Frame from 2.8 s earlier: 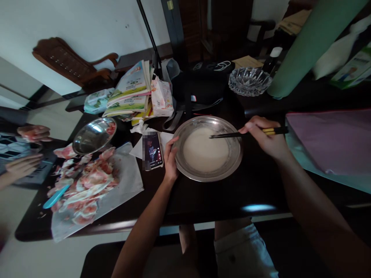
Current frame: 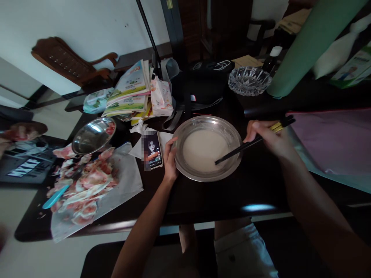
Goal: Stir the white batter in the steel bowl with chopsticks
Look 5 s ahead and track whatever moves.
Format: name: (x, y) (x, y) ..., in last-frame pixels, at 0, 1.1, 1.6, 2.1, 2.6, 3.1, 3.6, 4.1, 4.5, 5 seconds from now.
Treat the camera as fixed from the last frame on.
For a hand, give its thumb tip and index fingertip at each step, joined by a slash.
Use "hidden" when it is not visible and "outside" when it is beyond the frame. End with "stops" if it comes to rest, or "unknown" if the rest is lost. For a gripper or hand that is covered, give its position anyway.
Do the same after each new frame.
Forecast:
pair of black chopsticks with gold bands: (255, 141) (230, 146) (265, 135) (231, 142) (256, 141) (250, 133) (232, 148) (266, 133) (228, 147) (264, 136)
right hand: (251, 124)/(249, 142) (225, 143)/(226, 148) (262, 115)/(256, 135) (225, 140)/(225, 144) (252, 124)/(249, 142) (245, 123)/(242, 136) (228, 142)/(228, 149) (262, 116)/(256, 135) (225, 142)/(225, 148) (260, 118)/(255, 137)

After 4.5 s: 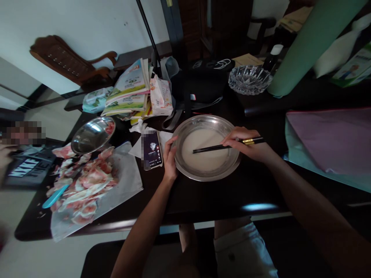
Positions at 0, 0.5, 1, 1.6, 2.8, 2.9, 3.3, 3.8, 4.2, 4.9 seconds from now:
pair of black chopsticks with gold bands: (228, 146) (264, 136) (236, 138) (234, 148) (243, 134) (258, 131) (236, 148) (258, 131) (240, 147) (267, 134)
right hand: (225, 141)/(225, 147) (260, 117)/(255, 136) (230, 134)/(230, 141) (229, 139)/(230, 148) (238, 128)/(236, 137) (253, 118)/(247, 132) (231, 140)/(231, 148) (254, 117)/(248, 132) (236, 135)/(235, 147) (264, 115)/(258, 135)

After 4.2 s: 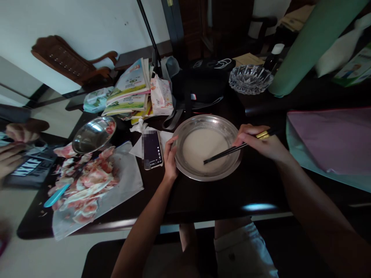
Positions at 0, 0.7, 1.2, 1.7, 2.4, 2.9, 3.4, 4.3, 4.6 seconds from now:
pair of black chopsticks with gold bands: (240, 147) (267, 133) (229, 143) (267, 133) (241, 134) (240, 146) (256, 132) (259, 132) (246, 144)
right hand: (236, 135)/(236, 146) (264, 115)/(258, 135) (224, 140)/(225, 145) (264, 114)/(258, 135) (237, 128)/(235, 136) (236, 134)/(236, 145) (253, 118)/(246, 133) (256, 117)/(250, 133) (244, 128)/(242, 144)

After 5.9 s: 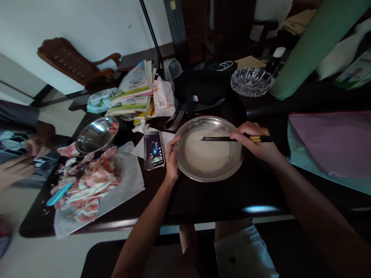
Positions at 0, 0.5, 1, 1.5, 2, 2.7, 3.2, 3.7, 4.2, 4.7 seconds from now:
pair of black chopsticks with gold bands: (237, 139) (248, 146) (255, 134) (234, 148) (269, 134) (241, 137) (239, 135) (235, 137) (232, 149) (251, 143)
right hand: (232, 135)/(232, 142) (246, 131)/(244, 145) (252, 122)/(246, 135) (228, 143)/(229, 149) (266, 116)/(260, 135) (236, 130)/(234, 138) (236, 128)/(233, 136) (232, 132)/(230, 139) (230, 143)/(229, 148) (250, 127)/(246, 143)

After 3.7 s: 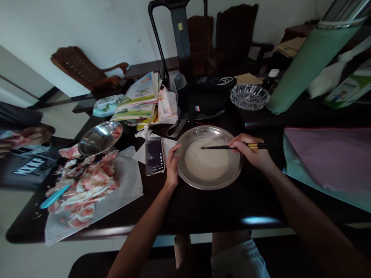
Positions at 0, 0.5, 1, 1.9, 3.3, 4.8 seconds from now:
pair of black chopsticks with gold bands: (234, 147) (231, 157) (249, 153) (230, 157) (236, 157) (239, 157)
right hand: (231, 142)/(230, 148) (230, 152)/(229, 157) (248, 138)/(245, 153) (228, 152)/(227, 157) (234, 148)/(233, 157) (239, 146)/(237, 157)

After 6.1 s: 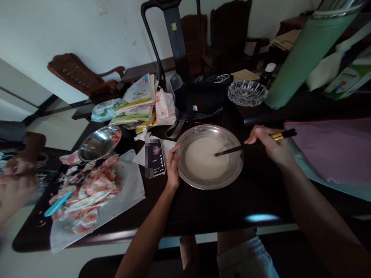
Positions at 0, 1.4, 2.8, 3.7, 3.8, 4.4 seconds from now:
pair of black chopsticks with gold bands: (256, 144) (241, 146) (233, 150) (247, 145) (252, 147) (248, 145)
right hand: (253, 130)/(248, 145) (238, 138)/(236, 147) (229, 146)/(230, 152) (242, 135)/(240, 147) (248, 134)/(245, 148) (243, 134)/(241, 147)

